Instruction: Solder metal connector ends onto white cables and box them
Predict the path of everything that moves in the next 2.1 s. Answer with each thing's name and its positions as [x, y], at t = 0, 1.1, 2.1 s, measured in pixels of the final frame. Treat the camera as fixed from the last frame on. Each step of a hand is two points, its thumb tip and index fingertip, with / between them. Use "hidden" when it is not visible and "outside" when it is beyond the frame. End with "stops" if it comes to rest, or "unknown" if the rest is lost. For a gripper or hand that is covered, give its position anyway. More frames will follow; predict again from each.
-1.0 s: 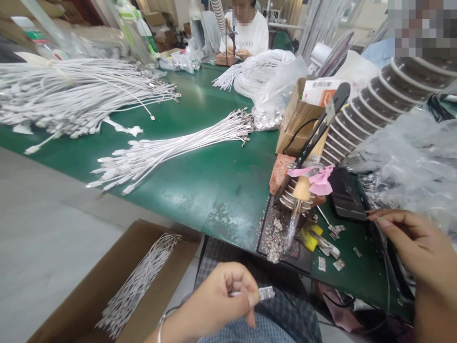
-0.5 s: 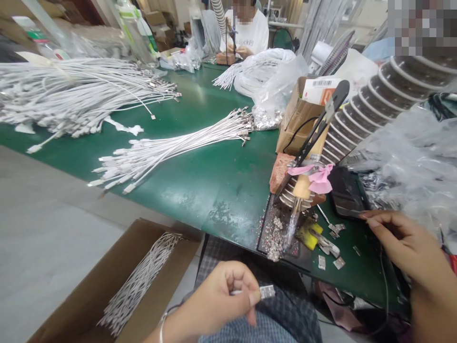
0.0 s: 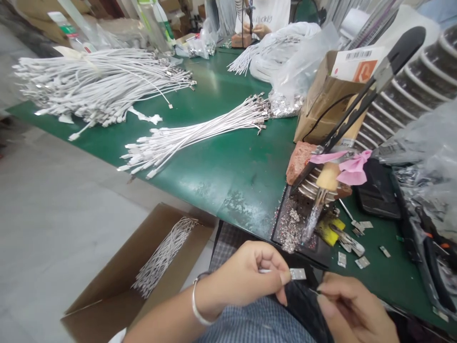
white cable with metal connector: [267, 272] [274, 248] [272, 251]
left hand: [297, 282]/[288, 283] [306, 258]/[295, 256] [304, 264]/[293, 260]

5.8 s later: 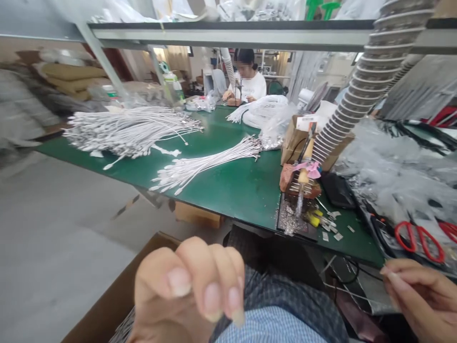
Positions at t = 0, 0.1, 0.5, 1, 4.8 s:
left hand: [144, 340]/[167, 312] [128, 333]/[168, 289] [213, 227]/[288, 222] [235, 195]/[233, 193] [241, 267]/[247, 245]

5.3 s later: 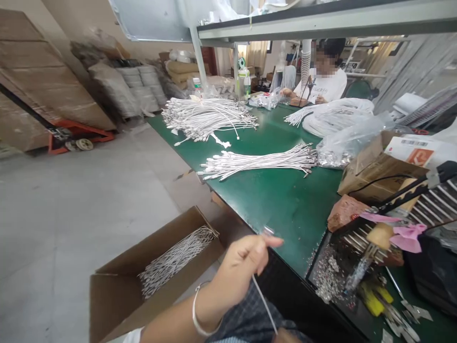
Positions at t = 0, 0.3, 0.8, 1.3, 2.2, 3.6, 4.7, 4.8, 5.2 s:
white cable with metal connector: [258, 289] [292, 312] [315, 338] [309, 311] [320, 282] [322, 281] [319, 280] stops
thin solder wire: hidden hidden hidden [344, 339] [352, 307] [353, 306] [349, 304] [349, 303] [348, 301]
left hand: [266, 243]/[284, 247] [317, 322]/[312, 331] outside [325, 329]/[325, 339] [337, 296]/[333, 296] [336, 296]/[335, 297] [340, 292]/[331, 290] stops

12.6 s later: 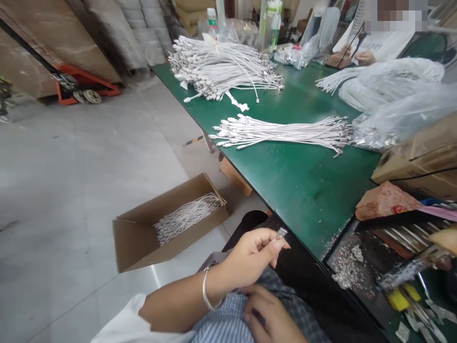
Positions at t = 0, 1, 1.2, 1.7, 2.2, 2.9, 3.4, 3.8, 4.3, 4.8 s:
white cable with metal connector: [270, 244] [310, 303] [311, 300] [326, 277] [338, 270] [340, 270] [340, 271] [339, 271] [334, 275] [322, 282]
thin solder wire: hidden [341, 325] [343, 332] [365, 306] [377, 300] [378, 301] [376, 297] [375, 302] [372, 309] [366, 323]
left hand: [288, 240]/[278, 258] [323, 316]/[325, 322] [324, 313]/[325, 319] [345, 289]/[342, 293] [360, 284]/[356, 286] [368, 287]/[359, 277] [364, 288]/[359, 272] [363, 286]/[356, 270] [357, 290]/[350, 275] [349, 295]/[341, 286]
right hand: [250, 318]/[245, 322] [341, 334]/[342, 324] [343, 333]/[343, 320] [365, 315]/[367, 317] [377, 307]/[382, 311] [379, 307]/[382, 313] [376, 305]/[379, 310] [374, 308]/[378, 314] [372, 317]/[379, 324] [370, 332]/outside

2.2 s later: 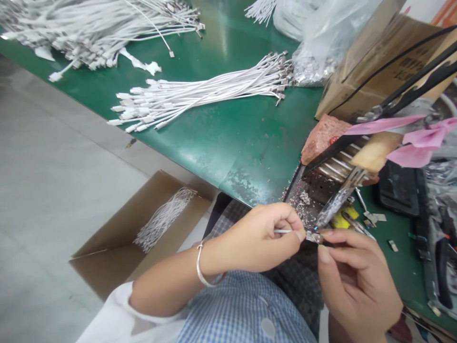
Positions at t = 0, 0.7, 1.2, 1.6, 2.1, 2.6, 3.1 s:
white cable with metal connector: [283, 231] [284, 231] [285, 232] [283, 232] [281, 237] [272, 248] [272, 251]
thin solder wire: [318, 245] [318, 246] [317, 243] [316, 247] [316, 254] [313, 267] [313, 268]
left hand: [301, 238]/[298, 241] [306, 239]/[298, 233] [304, 242]/[297, 229] [303, 240]/[295, 227] [299, 245]/[292, 233] [293, 252]/[287, 245] [294, 254]/[287, 247]
right hand: [319, 250]/[321, 255] [320, 250]/[321, 257] [318, 249]/[318, 256] [317, 252]/[318, 259] [317, 259]/[320, 267] [317, 272]/[320, 283] [317, 273]/[320, 286]

